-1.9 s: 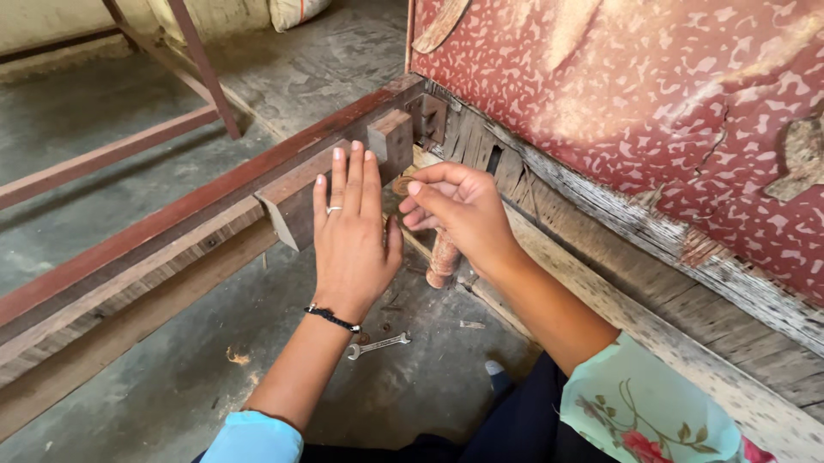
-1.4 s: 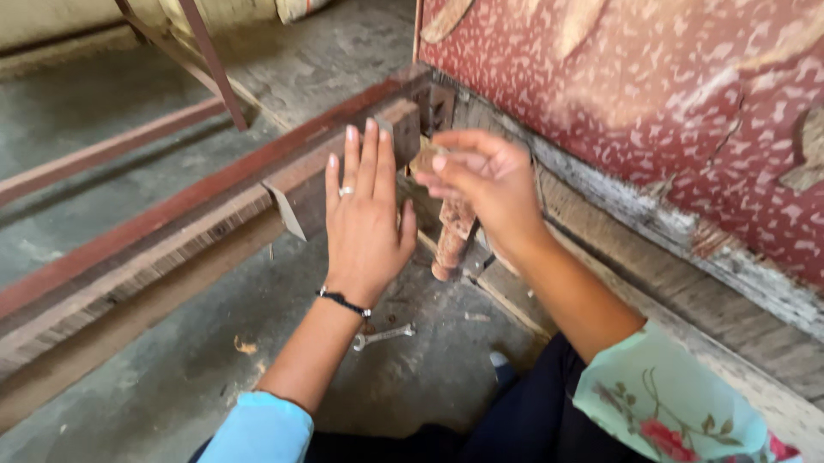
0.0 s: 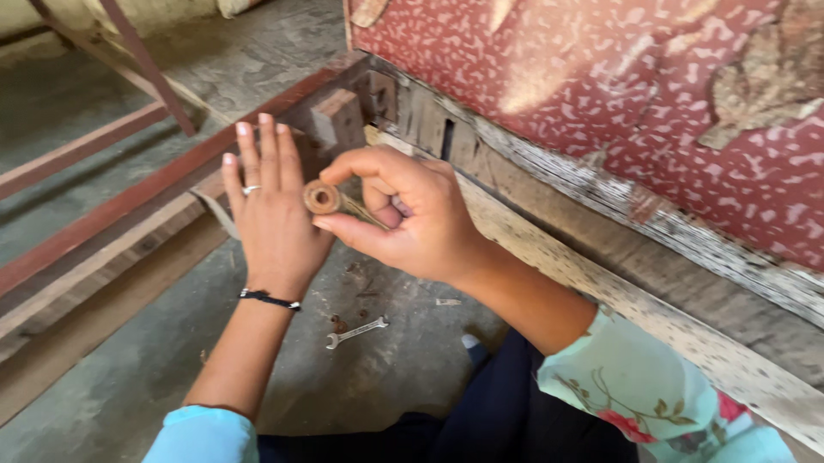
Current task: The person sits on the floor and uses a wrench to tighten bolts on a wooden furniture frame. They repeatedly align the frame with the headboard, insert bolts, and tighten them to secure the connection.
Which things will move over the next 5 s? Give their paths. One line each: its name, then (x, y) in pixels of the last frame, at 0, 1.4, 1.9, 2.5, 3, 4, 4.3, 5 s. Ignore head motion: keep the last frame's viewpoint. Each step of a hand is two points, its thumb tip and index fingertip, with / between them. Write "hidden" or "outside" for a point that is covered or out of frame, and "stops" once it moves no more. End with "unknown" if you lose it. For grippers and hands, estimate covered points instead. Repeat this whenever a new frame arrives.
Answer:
rusty bolt with washer: (327, 199) (387, 159) (413, 96) hidden hidden (358, 72) (352, 68) (336, 58)
left hand: (324, 194)/(278, 128) (330, 191)/(280, 126) (321, 193)/(278, 127) (320, 190)/(284, 130) (308, 189)/(281, 129) stops
right hand: (326, 221)/(330, 175) (379, 178)/(380, 138) (418, 112)/(414, 84) (393, 99)/(389, 76) (385, 99)/(377, 96) (362, 87)/(359, 63) (365, 86)/(357, 66) (335, 72)/(335, 46)

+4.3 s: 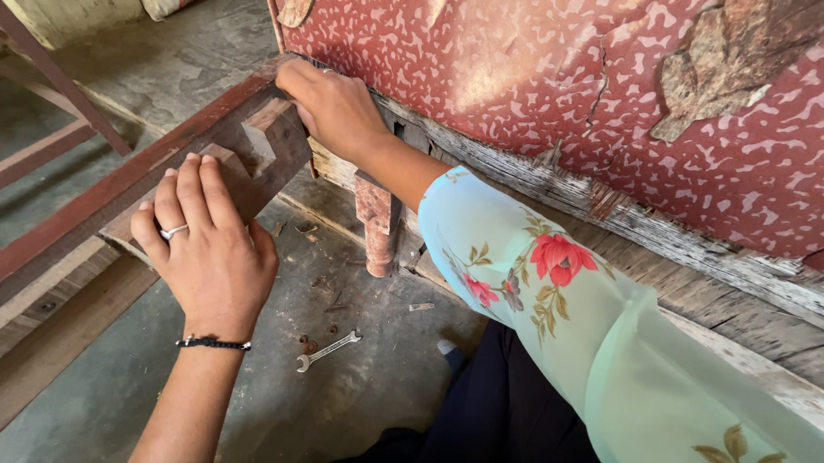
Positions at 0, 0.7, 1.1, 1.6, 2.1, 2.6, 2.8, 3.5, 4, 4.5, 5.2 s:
rusty bolt with washer: (279, 85) (259, 77) (249, 89) (285, 77) hidden hidden hidden hidden hidden (334, 130) hidden
left hand: (244, 226)/(200, 165) (244, 227)/(201, 166) (244, 228)/(202, 168) (239, 233)/(204, 173) (238, 227)/(200, 171) (239, 228)/(201, 163) (238, 227)/(201, 162) (237, 224)/(202, 165) (244, 215)/(192, 157) (317, 257)/(270, 207) (316, 350)/(284, 315)
right hand: (299, 102)/(286, 82) (262, 91)/(257, 63) (251, 99)/(248, 75) (290, 90)/(286, 65) (320, 106)/(309, 96) (326, 110)/(316, 100) (328, 105)/(318, 95) (322, 96)/(317, 95) (333, 123)/(316, 86) (318, 258)/(283, 182) (321, 363)/(285, 317)

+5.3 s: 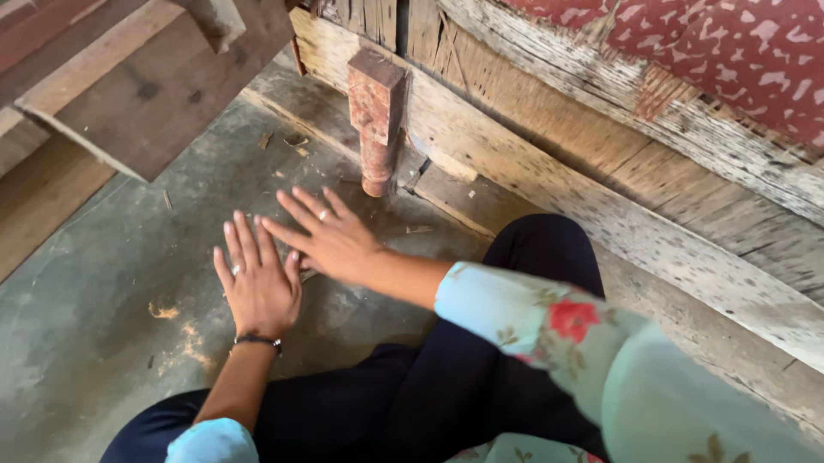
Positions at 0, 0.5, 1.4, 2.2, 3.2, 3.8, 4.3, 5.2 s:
silver open-ended wrench: (310, 251) (310, 251) (312, 250) (280, 228) (318, 241) (336, 209) (321, 148) outside
left hand: (294, 252)/(257, 218) (313, 279)/(289, 250) (287, 287)/(255, 266) (302, 284)/(263, 261) (282, 235)/(286, 228) (275, 237)/(280, 229) (268, 144)/(285, 137) outside
right hand: (304, 269)/(267, 218) (329, 279)/(312, 247) (328, 267)/(329, 254) (292, 249)/(290, 253) (329, 255)/(328, 249) (354, 215)/(350, 213) (335, 154)/(333, 171) (421, 1)/outside

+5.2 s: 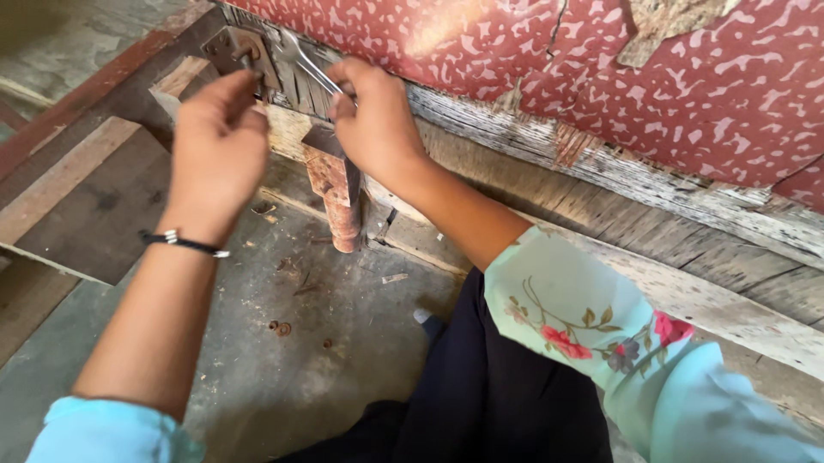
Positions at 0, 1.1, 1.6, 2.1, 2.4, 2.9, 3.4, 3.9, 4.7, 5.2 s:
silver open-ended wrench: (324, 81) (261, 236) (272, 287) (299, 323) (310, 327) (305, 332) (302, 327) (300, 331) (298, 337) (320, 341)
small rusty nut: (327, 343) (327, 343) (327, 343) (327, 343) (327, 343) (315, 336) (304, 329) (293, 323) (287, 324) (271, 330)
left hand: (258, 111)/(252, 72) (251, 262)/(215, 214) (261, 311)/(223, 270) (275, 352)/(249, 316) (284, 363)/(258, 323) (281, 351)/(260, 325) (276, 344)/(258, 320) (293, 341)/(283, 318) (288, 329)/(279, 325) (281, 332)/(273, 326)
right hand: (349, 100)/(331, 76) (296, 237)/(269, 221) (295, 286)/(277, 275) (315, 321)/(302, 314) (330, 332)/(313, 319) (317, 324)/(310, 319) (319, 347)/(314, 342) (304, 323)/(302, 302) (304, 319)/(296, 312) (338, 340)/(337, 333)

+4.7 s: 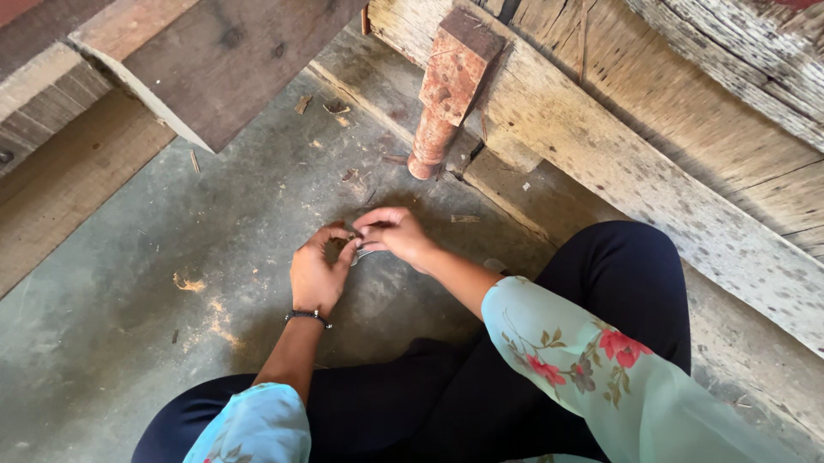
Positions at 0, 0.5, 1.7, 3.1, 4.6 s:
silver open-ended wrench: (364, 253) (386, 264) outside outside outside
small rusty nut: (357, 237) (345, 239) outside outside outside
left hand: (356, 242)/(346, 235) (348, 243)/(340, 235) outside outside outside
right hand: (365, 234)/(357, 226) (395, 266)/(396, 259) outside outside outside

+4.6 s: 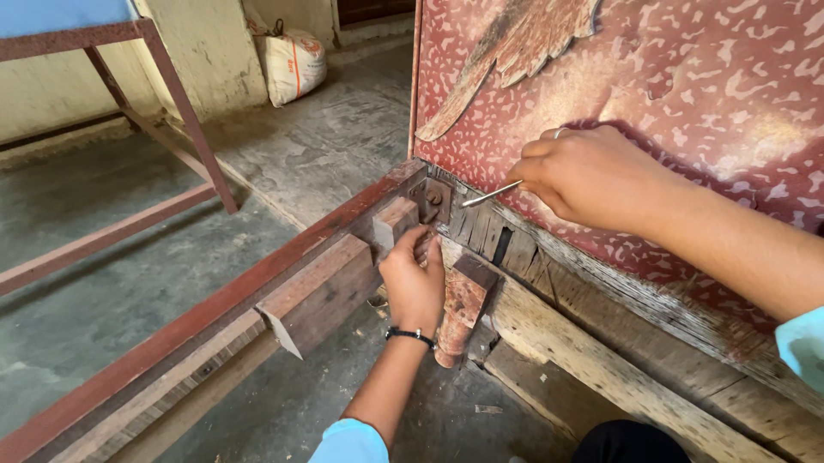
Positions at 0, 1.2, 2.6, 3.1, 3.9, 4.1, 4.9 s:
silver open-ended wrench: (497, 193) (477, 194) (465, 195) (473, 189) (461, 225) (462, 218) (453, 233)
left hand: (436, 238)/(427, 225) (422, 222)/(421, 218) (416, 233)/(420, 230) (420, 226)/(424, 225) (423, 227)/(421, 223) (426, 218)/(424, 210) (425, 215)/(417, 204)
right hand: (529, 186)/(528, 183) (526, 197)/(502, 183) (489, 210)/(493, 202) (489, 194)/(497, 195) (474, 225)/(482, 224) (476, 222)/(480, 222) (468, 237)/(465, 237)

